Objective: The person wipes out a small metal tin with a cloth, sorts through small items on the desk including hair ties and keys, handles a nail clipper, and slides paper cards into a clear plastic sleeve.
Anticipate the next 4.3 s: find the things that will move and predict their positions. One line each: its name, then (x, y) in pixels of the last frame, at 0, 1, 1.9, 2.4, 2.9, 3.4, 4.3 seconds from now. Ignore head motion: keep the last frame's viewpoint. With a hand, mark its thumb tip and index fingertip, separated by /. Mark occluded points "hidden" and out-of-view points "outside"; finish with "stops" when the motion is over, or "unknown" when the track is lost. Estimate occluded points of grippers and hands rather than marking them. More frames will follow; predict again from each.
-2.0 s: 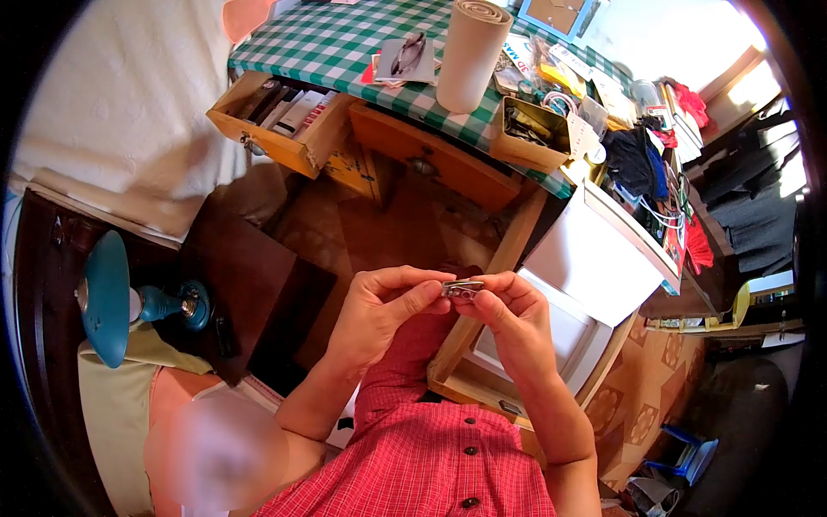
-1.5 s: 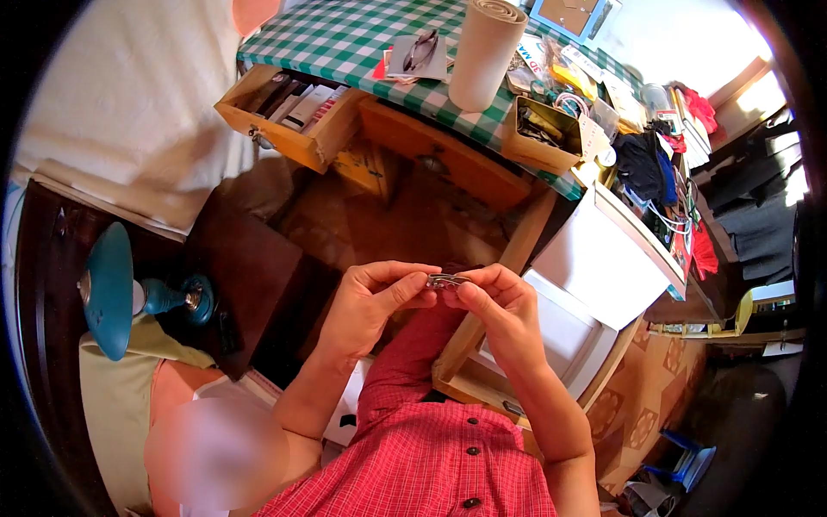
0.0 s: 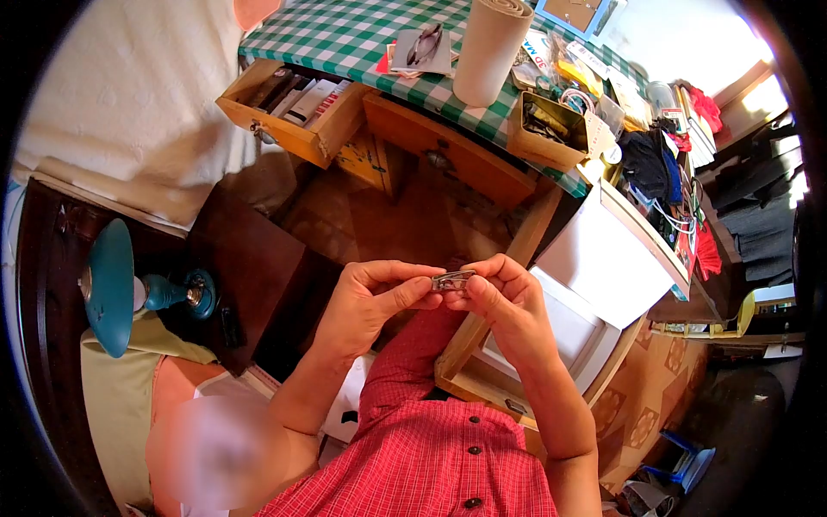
right hand: (475, 278)/(467, 272) (466, 285)/(466, 270) (468, 285)/(464, 273) (467, 287)/(464, 277) (464, 288)/(462, 281) stops

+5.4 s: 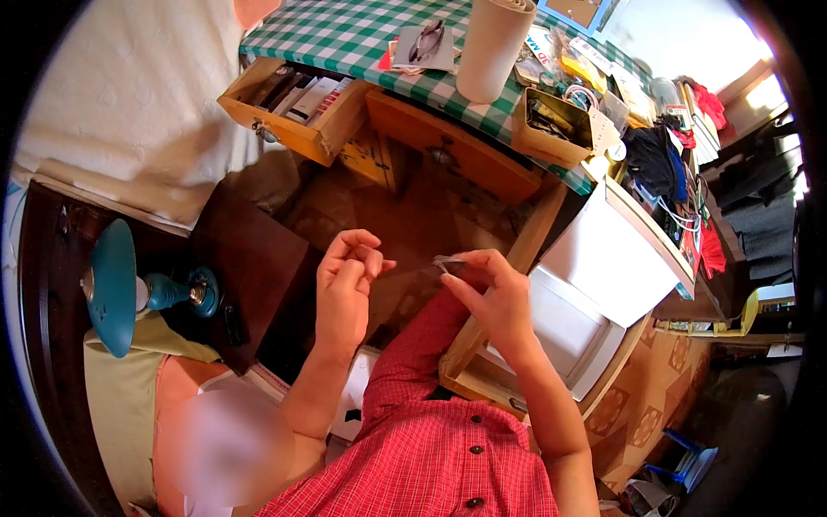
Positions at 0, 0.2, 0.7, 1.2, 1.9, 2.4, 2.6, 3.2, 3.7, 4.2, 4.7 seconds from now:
metal nail clipper: (448, 262) (453, 263) (459, 274) (468, 251) (404, 94) (321, 86) (308, 103) hidden hidden hidden hidden
small rectangular metal tin: (553, 127) (553, 127) (553, 127) (553, 127) (553, 127) (553, 127) (553, 127) (553, 127) (555, 128) (550, 139) (549, 151)
coiled pale cable with green lanyard: (579, 97) (579, 97) (579, 97) (579, 97) (579, 97) (579, 97) (579, 97) (579, 97) (579, 97) (572, 100) (587, 81)
left hand: (369, 262)/(378, 241) (388, 258)/(391, 245) (457, 289)/(463, 267) (459, 266)/(471, 257) (398, 102)/(397, 94) (320, 91)/(317, 82) (301, 107)/(300, 104) (329, 103)/(327, 102) (549, 153)/(530, 91) (553, 165)/(530, 89) (554, 174)/(530, 103)
right hand: (454, 277)/(461, 266) (466, 275)/(464, 259) (476, 282)/(470, 278) (488, 281)/(487, 260) (467, 214)/(459, 195) (481, 195)/(474, 179) (450, 179)/(442, 163) (496, 170)/(489, 149) (619, 107)/(616, 99) (586, 103)/(589, 90) (601, 85)/(598, 71)

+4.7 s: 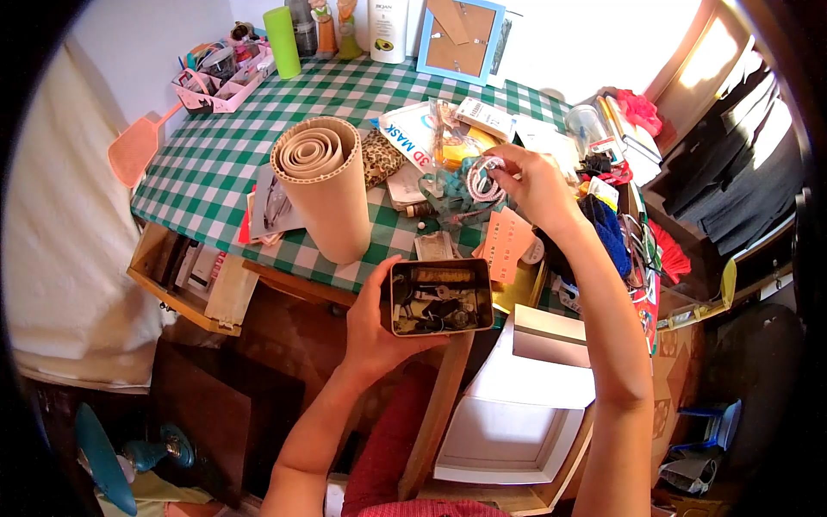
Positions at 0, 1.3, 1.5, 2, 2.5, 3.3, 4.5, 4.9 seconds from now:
small rectangular metal tin: (439, 297) (426, 305) (427, 304) (418, 306) (427, 304) (428, 282) (416, 309) (425, 287)
spool of dark thread: (419, 209) (449, 185) (448, 214) (398, 307) (407, 284) stops
coiled pale cable with green lanyard: (474, 184) (447, 213) stops
left hand: (445, 336)/(399, 257) (432, 342)/(379, 273) (433, 342)/(382, 271) (434, 342)/(380, 273) (436, 341)/(380, 272) (438, 319)/(367, 243) (437, 332)/(443, 310) (435, 328)/(378, 250)
right hand: (496, 178)/(489, 159) (456, 184)/(442, 171) (457, 208)/(434, 193) (423, 309)/(419, 298) (435, 225)/(428, 222) (495, 244)/(472, 226) (510, 326)/(492, 305) (480, 281)/(475, 260)

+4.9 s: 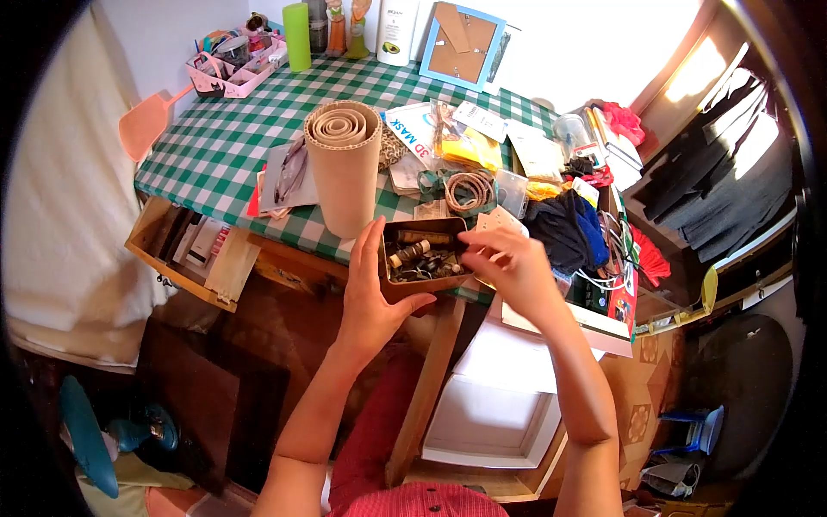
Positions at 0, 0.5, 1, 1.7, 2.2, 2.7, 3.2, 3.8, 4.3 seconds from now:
small rectangular metal tin: (425, 255) (416, 277) (418, 274) (419, 270) (419, 270) (422, 266) (427, 263) (429, 260) (433, 253)
small folded paper packet: (430, 211) (430, 216) (431, 221) (427, 269) (427, 270) (429, 267) (429, 256) hidden hidden
coiled pale cable with green lanyard: (461, 191) (461, 191) (461, 191) (455, 189) (454, 192) (484, 143) (451, 191) (430, 245) (429, 255)
left hand: (432, 294)/(387, 219) (415, 314)/(368, 236) (414, 313)/(375, 238) (412, 314)/(415, 286) (410, 312)/(416, 286) (414, 306)/(416, 282) (423, 295)/(365, 221) (422, 282)/(390, 221) (431, 279)/(413, 234)
right hand: (474, 252)/(469, 233) (444, 210)/(440, 197) (452, 205)/(445, 202) (479, 185)/(473, 164) (472, 185)/(466, 170) (499, 141)/(502, 129) (469, 185)/(468, 174) (450, 238)/(435, 210) (438, 268)/(429, 242)

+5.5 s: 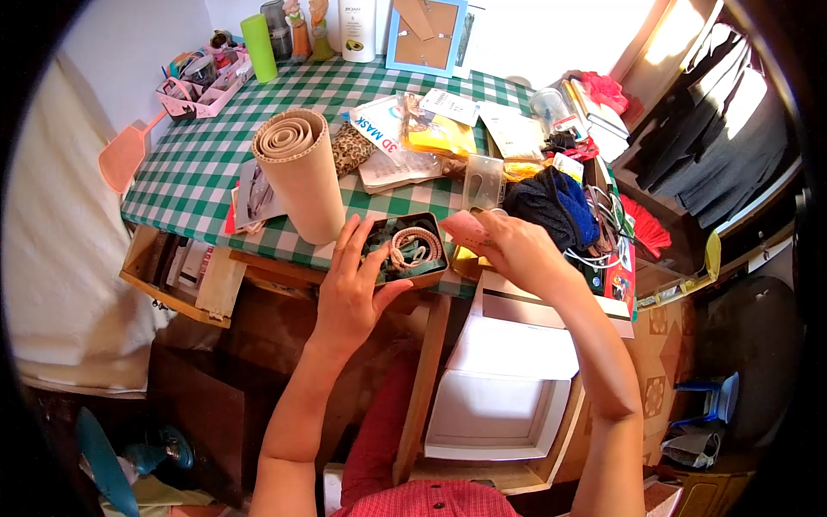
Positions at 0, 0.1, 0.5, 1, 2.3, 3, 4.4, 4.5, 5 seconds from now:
printed paper cards: (465, 229) (464, 232) (465, 266) (508, 205) (617, 340) (589, 406) (566, 454) (565, 454) (549, 445)
clear plastic card sleeve: (483, 182) (483, 182) (483, 182) (480, 186) (460, 315) (463, 343) (494, 417) (489, 411) (478, 391)
left hand: (412, 282)/(387, 247) (412, 282)/(386, 245) (472, 360)/(396, 204) (454, 317)/(392, 217) (428, 348)/(440, 332) (452, 364)/(452, 323) (526, 507)/(522, 365) (509, 499)/(504, 349) (485, 426)/(487, 360)
right hand: (487, 241)/(492, 229) (483, 243)/(486, 229) (470, 265)/(447, 252) (498, 209)/(496, 198) (607, 344)/(615, 312) (577, 403)/(608, 353) (544, 452)/(553, 432) (549, 448)/(563, 420) (539, 442)/(552, 405)

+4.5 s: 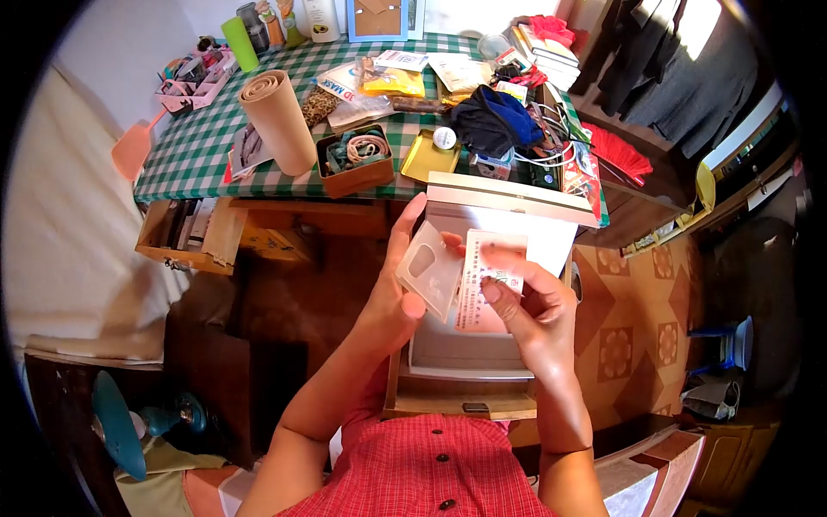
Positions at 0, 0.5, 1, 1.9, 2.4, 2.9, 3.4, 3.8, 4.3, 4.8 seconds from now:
printed paper cards: (491, 280) (479, 281) (493, 276) (500, 284) (502, 293) (510, 258) (499, 261) (496, 268) (505, 267) (519, 280)
clear plastic card sleeve: (430, 270) (425, 262) (435, 263) (452, 260) (471, 257) (470, 265) (469, 278) (468, 284) (464, 279) (478, 275)
left hand: (419, 307)/(428, 203) (406, 255)/(417, 217) (432, 260)/(428, 246) (436, 258)/(434, 241) (450, 257)/(449, 235) (437, 254)/(454, 237) (489, 304)/(454, 217) (490, 309)/(453, 227) (491, 310)/(428, 227) (482, 310)/(431, 222)
right hand: (484, 290)/(488, 253) (480, 293)/(481, 248) (491, 280)/(499, 235) (498, 277)/(494, 264) (487, 293)/(493, 269) (504, 285)/(512, 269) (491, 295)/(491, 280) (485, 307)/(484, 284) (495, 302)/(492, 282) (513, 286)/(503, 280)

